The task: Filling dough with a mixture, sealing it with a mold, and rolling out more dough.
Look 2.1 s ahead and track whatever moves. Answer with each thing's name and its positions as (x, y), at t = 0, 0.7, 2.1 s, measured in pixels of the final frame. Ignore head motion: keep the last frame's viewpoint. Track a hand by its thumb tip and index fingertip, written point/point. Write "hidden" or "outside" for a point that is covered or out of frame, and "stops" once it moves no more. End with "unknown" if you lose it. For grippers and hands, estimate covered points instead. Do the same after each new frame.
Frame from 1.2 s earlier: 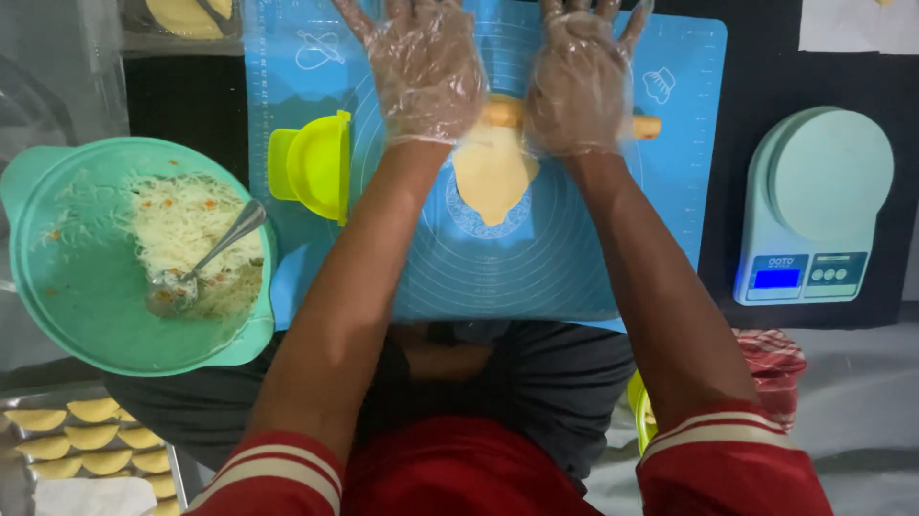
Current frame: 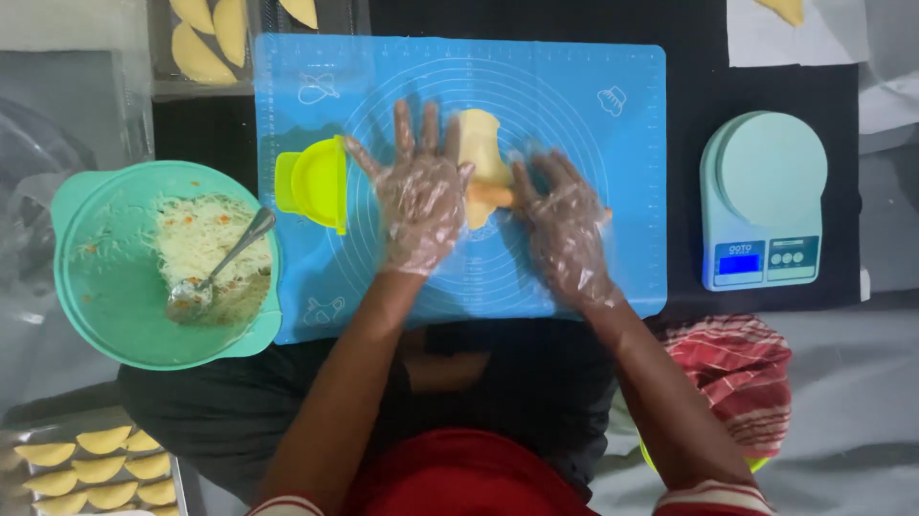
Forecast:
wooden rolling pin: (507, 198) (513, 151) (494, 244)
left hand: (475, 161)/(452, 114) (483, 83)/(460, 34) (448, 246)/(434, 198)
right hand: (514, 183)/(507, 148) (509, 114)/(545, 56) (523, 264)/(494, 231)

